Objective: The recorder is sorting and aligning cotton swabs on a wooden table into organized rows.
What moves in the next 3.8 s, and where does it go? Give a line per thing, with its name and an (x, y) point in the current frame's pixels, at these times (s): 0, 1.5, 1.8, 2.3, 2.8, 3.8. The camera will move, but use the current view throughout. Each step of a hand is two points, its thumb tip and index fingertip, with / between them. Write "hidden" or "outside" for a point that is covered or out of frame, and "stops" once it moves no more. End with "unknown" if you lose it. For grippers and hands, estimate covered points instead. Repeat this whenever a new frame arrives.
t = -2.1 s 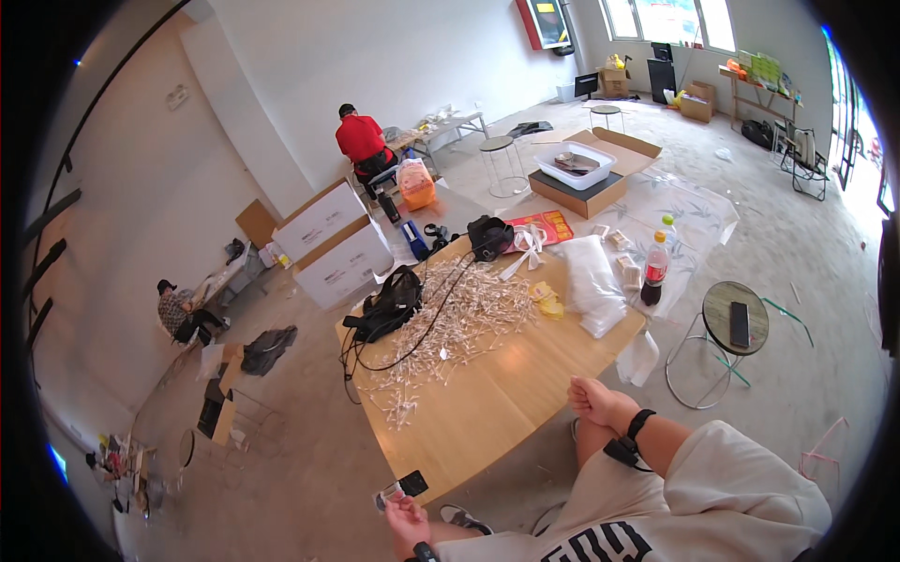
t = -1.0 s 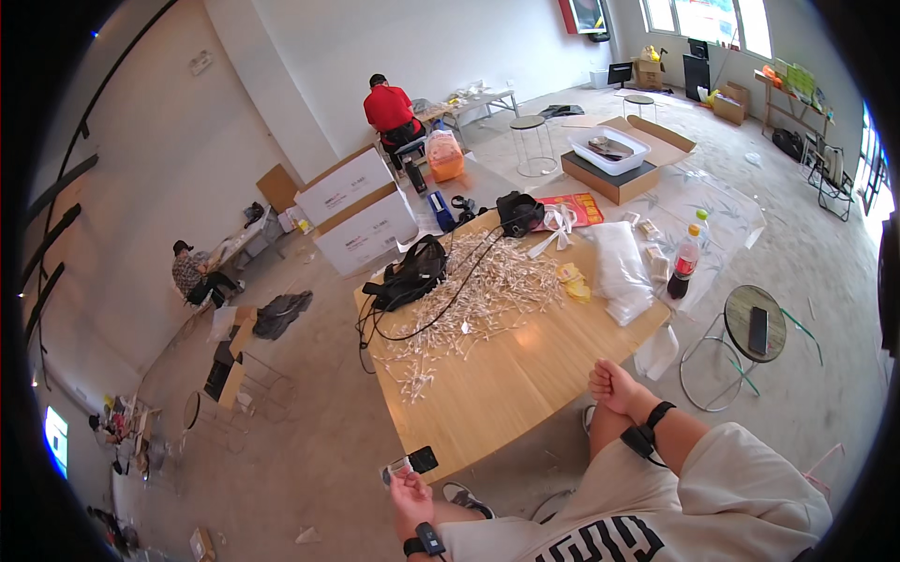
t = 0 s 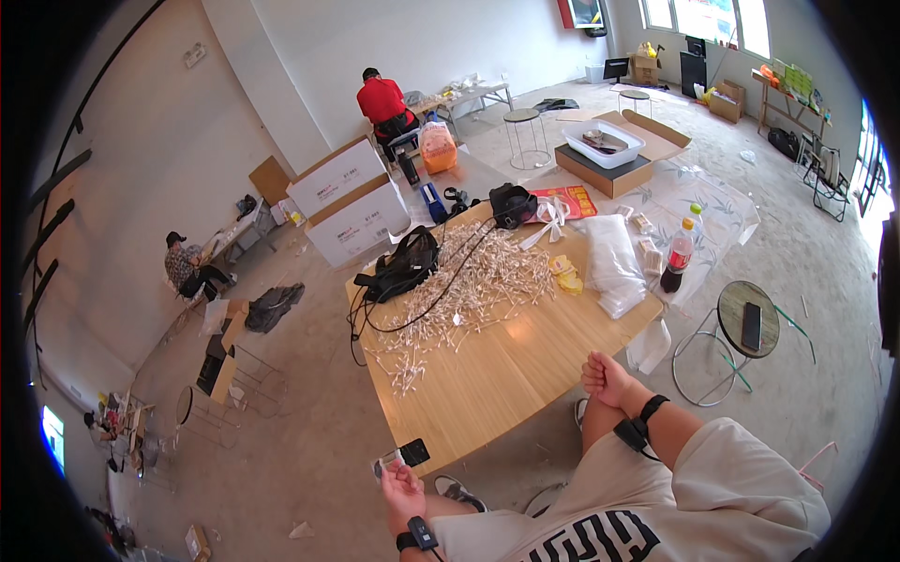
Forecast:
left hand: (380, 470)/(397, 464) (370, 494)/(386, 486) (369, 486)/(384, 479) (373, 484)/(386, 479) (372, 486)/(387, 482) (377, 479)/(391, 472)
right hand: (590, 352)/(602, 369) (505, 276)/(504, 269) (494, 270)/(498, 261) (500, 263)/(502, 259) (502, 260)/(506, 261) (513, 258)/(520, 265)

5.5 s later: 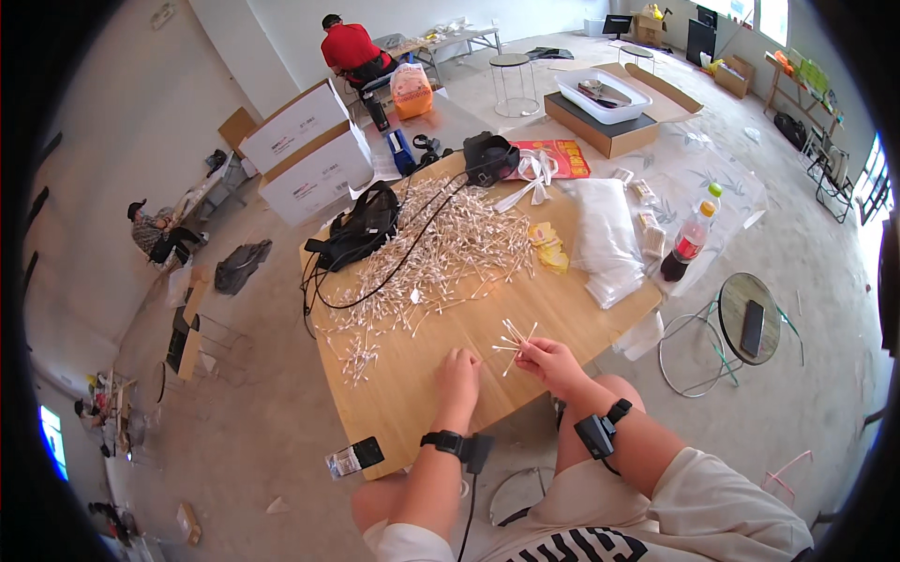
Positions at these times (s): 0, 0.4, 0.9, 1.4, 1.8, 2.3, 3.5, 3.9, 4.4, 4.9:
small bunch of cotton swabs: (513, 344) (484, 367) (445, 381) (446, 385) (443, 387) stops
left hand: (478, 364)/(470, 363) (422, 405)/(419, 400) (442, 386)/(443, 374) (447, 381)/(451, 373) (439, 383)/(447, 383) (441, 389)/(444, 388) (428, 398)/(428, 392) (419, 406)/(420, 398) (415, 415)/(411, 411) (432, 405)/(423, 401)
right hand: (525, 342)/(514, 346) (491, 366)/(487, 371) (456, 380)/(451, 383) (460, 385)/(455, 387) (463, 388)/(461, 393) (459, 386)/(460, 392) (467, 385)/(468, 386) (470, 388)/(469, 387) (467, 394)/(464, 391) (459, 399)/(457, 397)

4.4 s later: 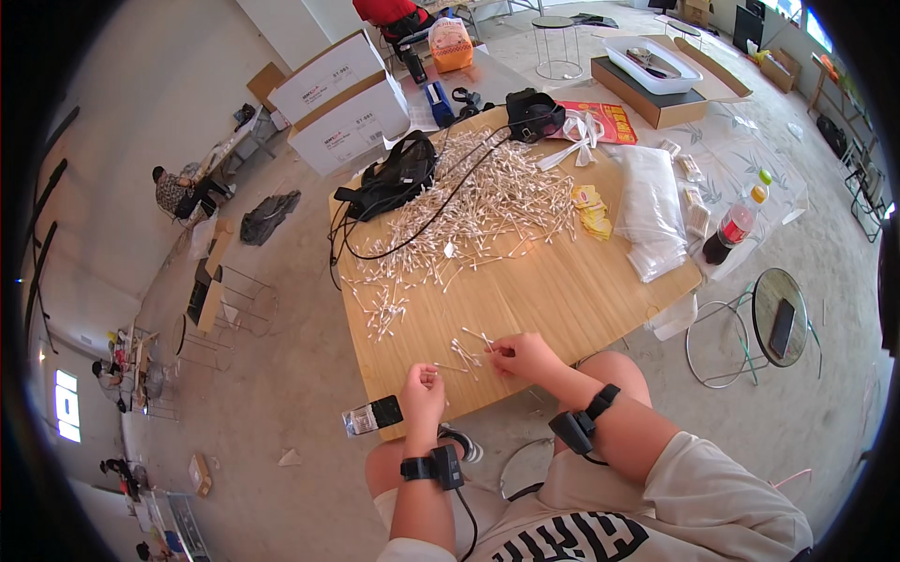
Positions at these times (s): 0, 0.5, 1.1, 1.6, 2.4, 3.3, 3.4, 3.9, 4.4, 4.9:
left hand: (438, 375)/(434, 371) (457, 366)/(447, 362) (453, 360)/(447, 365) (457, 373)/(450, 377) (462, 371)/(456, 375) (463, 370)/(462, 357) (463, 368)/(463, 357) (465, 368)/(463, 360) (466, 368)/(463, 360) (463, 366)/(457, 366)
right hand: (494, 357)/(491, 354) (486, 362)/(484, 360) (485, 362)/(490, 366) (485, 355)/(483, 362) (501, 342)/(501, 325) (491, 366)/(492, 356) (490, 366)/(490, 357) (488, 367)/(488, 359) (484, 369)/(487, 362) (491, 354)/(494, 347)

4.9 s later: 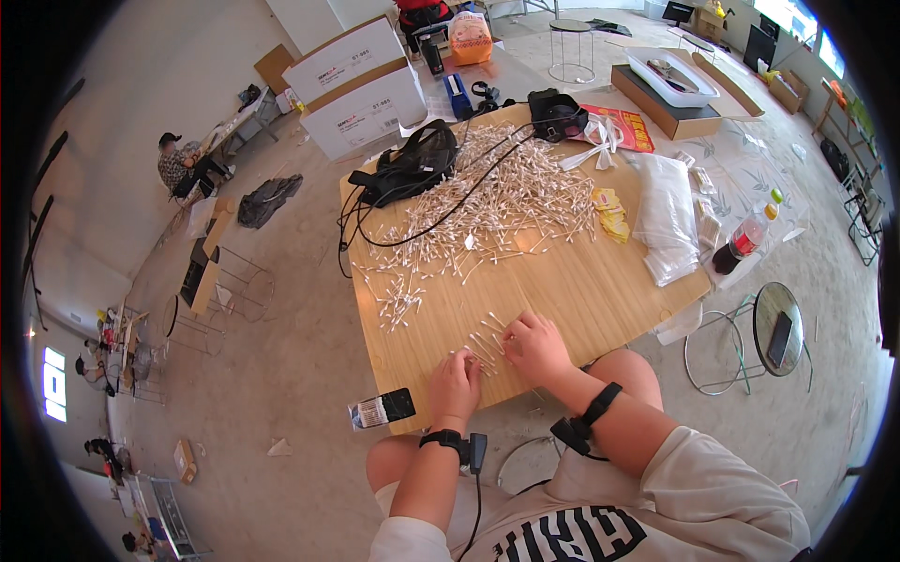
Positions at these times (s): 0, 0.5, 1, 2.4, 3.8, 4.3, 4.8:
left hand: (477, 361)/(470, 360) (476, 362)/(469, 364) (479, 362)/(471, 363) (476, 366)/(467, 363) (471, 366)/(465, 358) (469, 360)/(463, 350) (464, 351)/(451, 342)
right hand: (507, 349)/(510, 342) (507, 357)/(509, 346) (507, 359)/(496, 347) (518, 340)/(512, 333) (514, 344)/(510, 339) (581, 358)/(573, 356) (602, 371)/(605, 369)

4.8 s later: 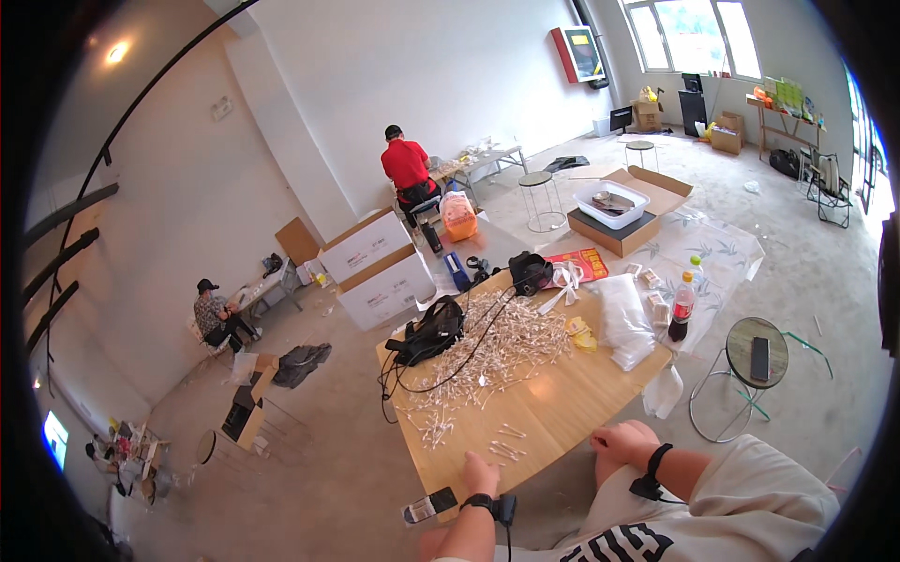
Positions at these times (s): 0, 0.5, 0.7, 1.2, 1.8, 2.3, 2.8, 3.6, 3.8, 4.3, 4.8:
left hand: (489, 463)/(477, 459) (462, 463)/(459, 467) (421, 495)/(424, 507) (412, 528)/(417, 533) (421, 524)/(422, 528) (420, 524)/(420, 530) (419, 526)/(419, 532) (421, 525)/(421, 530) (426, 524)/(426, 530) (431, 519)/(432, 525) (432, 517)/(433, 523)
right hand: (596, 445)/(599, 444) (595, 439)/(599, 438) (600, 439)/(606, 438) (575, 450)/(582, 448) (574, 451)/(580, 451) (574, 451)/(582, 453) (571, 452)/(580, 453) (575, 449)/(583, 450) (576, 449)/(585, 448) (580, 445)/(589, 444) (583, 445)/(592, 444)

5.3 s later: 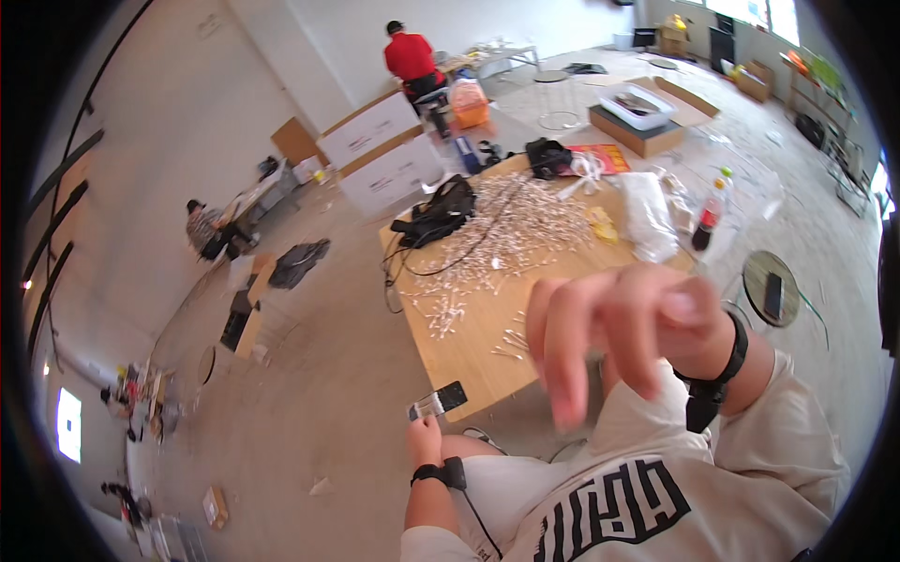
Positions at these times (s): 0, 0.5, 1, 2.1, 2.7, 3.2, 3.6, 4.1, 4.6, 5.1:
left hand: (427, 416)/(426, 422) (425, 421)/(419, 418) (423, 414)/(419, 417) (409, 439)/(412, 443) (304, 428)/(328, 439) outside outside (145, 381)/(194, 425) (444, 344)/(448, 345) (497, 366)/(493, 362)

